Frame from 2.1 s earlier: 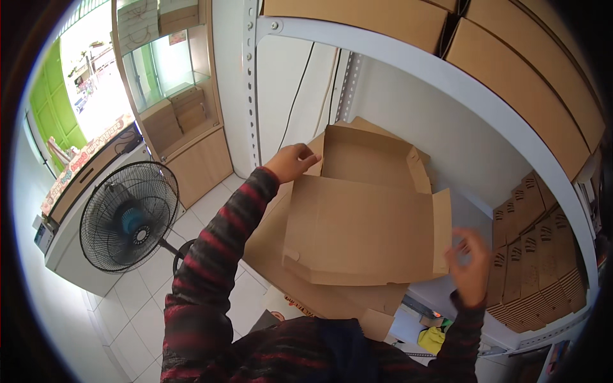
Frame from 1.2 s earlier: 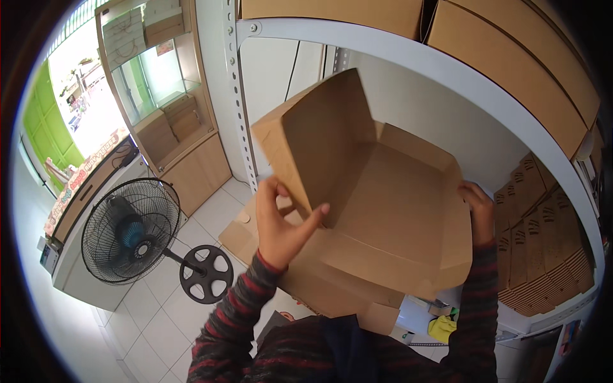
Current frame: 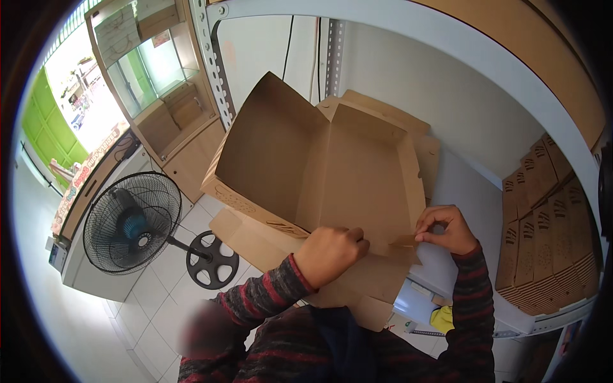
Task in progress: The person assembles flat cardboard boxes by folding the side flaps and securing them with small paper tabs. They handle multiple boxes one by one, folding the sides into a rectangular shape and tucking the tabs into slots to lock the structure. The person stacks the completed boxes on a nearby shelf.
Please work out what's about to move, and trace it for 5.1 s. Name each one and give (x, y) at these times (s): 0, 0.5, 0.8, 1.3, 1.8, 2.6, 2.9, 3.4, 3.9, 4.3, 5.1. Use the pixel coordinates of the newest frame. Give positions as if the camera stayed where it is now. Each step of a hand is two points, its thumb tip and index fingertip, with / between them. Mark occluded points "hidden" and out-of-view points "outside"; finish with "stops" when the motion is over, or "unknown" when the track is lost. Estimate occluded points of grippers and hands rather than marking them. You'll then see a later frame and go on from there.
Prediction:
donut-print cardboard box: (321, 172) (303, 158) (303, 156) (307, 154) (310, 158) stops
left hand: (350, 252)/(356, 245) (344, 225)/(338, 220) (376, 222)/(374, 216) (377, 215)/(382, 212) (377, 218)/(381, 215) (374, 226)/(386, 221) (377, 231)/(386, 225) (369, 230)/(372, 222) (229, 202)/(316, 179) unknown
right hand: (416, 239)/(423, 235) (390, 227)/(399, 222) (388, 227)/(393, 222) (392, 232)/(394, 231) (392, 234)/(396, 234) (392, 236)/(397, 237) (393, 234)/(396, 234) (386, 229)/(392, 227) (389, 230)/(396, 230) stops

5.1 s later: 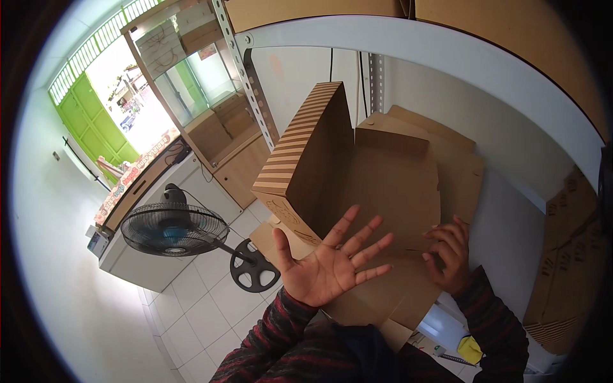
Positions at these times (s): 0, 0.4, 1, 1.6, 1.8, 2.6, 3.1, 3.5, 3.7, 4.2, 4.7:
donut-print cardboard box: (350, 180) (349, 179) (350, 179) (350, 178) (351, 178) (361, 176) (424, 196) (403, 194) (416, 192) (414, 188) (404, 201)

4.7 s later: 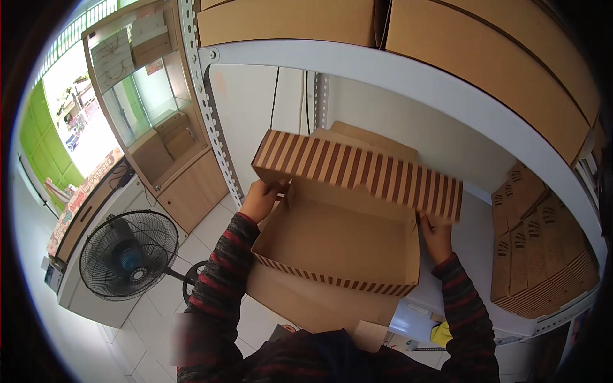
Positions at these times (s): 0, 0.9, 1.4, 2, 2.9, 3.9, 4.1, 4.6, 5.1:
donut-print cardboard box: (350, 211) (333, 237) (333, 239) (330, 238) (336, 232) (416, 205) (476, 224) (473, 217) (472, 214)
left hand: (280, 184)/(285, 179) (257, 274)/(251, 260) (266, 266)/(261, 259) (266, 266)/(262, 260) (269, 256)/(270, 241) (248, 254)/(270, 226) (259, 266)/(273, 240) (256, 272)/(269, 254) (261, 277)/(271, 257)
right hand: (421, 219)/(425, 213) (404, 301)/(433, 238) (397, 292)/(410, 264) (398, 291)/(406, 264) (396, 290)/(415, 249) (453, 266)/(443, 253) (475, 251)/(469, 245) (478, 253)/(463, 247) (454, 250)/(473, 226)

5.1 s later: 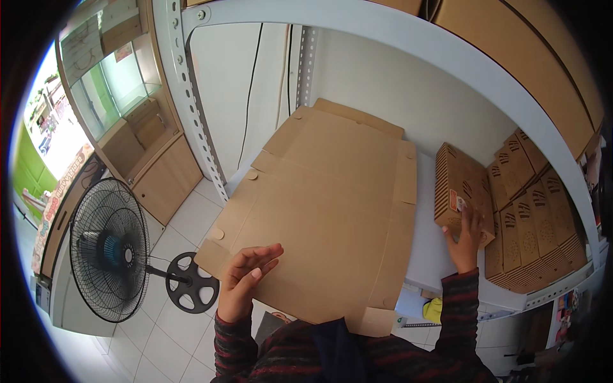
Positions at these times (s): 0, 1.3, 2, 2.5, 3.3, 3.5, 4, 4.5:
flat cardboard box blank with striped flap: (326, 211) (314, 215) (316, 217) (310, 208) (316, 204) (319, 208) (324, 196) (322, 205)
left hand: (259, 272)/(266, 249) (212, 261)/(197, 244) outside/(364, 366) outside (266, 336)/(263, 317) (202, 291)/(193, 274) (276, 277)/(269, 249) (302, 294)/(297, 239)
right hand: (447, 229)/(465, 206) (342, 318)/(318, 303) (379, 262)/(385, 259) (404, 219)/(409, 218) (406, 228)/(412, 227) (404, 236)/(408, 233) (405, 251)/(409, 245) (412, 288)/(404, 278)

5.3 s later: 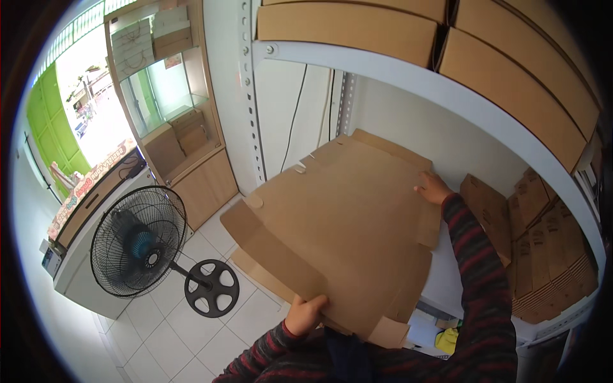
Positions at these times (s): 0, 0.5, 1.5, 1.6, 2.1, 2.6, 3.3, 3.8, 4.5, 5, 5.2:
flat cardboard box blank with striped flap: (345, 225) (347, 223) (347, 207) (354, 209) (348, 193) (355, 228) (355, 223) (358, 230) (360, 229) (357, 228) (352, 229)
left hand: (324, 302)/(329, 287) (331, 305)/(334, 293) (339, 318)/(343, 306) (342, 325)/(346, 314) (333, 323)/(337, 312) (327, 300)/(329, 290) (323, 286)/(327, 269) (334, 294)/(341, 284) (338, 294)/(345, 291) (347, 308)/(351, 298) (347, 312)/(351, 298)
right hand: (413, 188)/(419, 174) (407, 167)/(413, 161) (433, 128)/(437, 127) (428, 141)/(431, 140) (437, 109)/(438, 111) (441, 165)/(438, 160) (436, 185)/(436, 187) (440, 187)/(440, 187) (441, 186)/(440, 187) (437, 184)/(440, 188) (438, 182)/(438, 187)

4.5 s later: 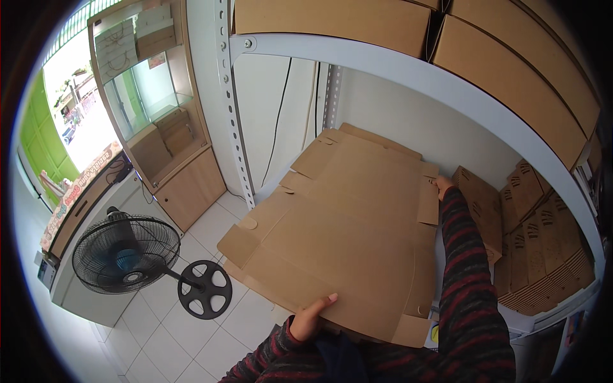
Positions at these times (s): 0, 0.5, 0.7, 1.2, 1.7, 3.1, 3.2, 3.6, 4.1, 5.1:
flat cardboard box blank with striped flap: (350, 225) (346, 224) (342, 226) (360, 219) (372, 199) (364, 206) (364, 206) (365, 207) (364, 206) (356, 219)
left hand: (330, 294)/(337, 289) (340, 308)/(344, 297) (340, 312)/(344, 298) (334, 299)/(335, 289) (320, 271)/(313, 245) (316, 268)/(320, 236) (316, 266)/(320, 238) (329, 276)/(330, 245) (334, 277)/(332, 247) (328, 279)/(328, 274)
right hand: (431, 179)/(430, 179) (427, 177)/(430, 180) (428, 175)/(428, 179) (458, 142)/(457, 146) (470, 145)/(475, 143) (396, 268)/(399, 256) (395, 268)/(397, 257) (398, 270)/(401, 260) (401, 269)/(403, 259) (407, 301)/(403, 289)

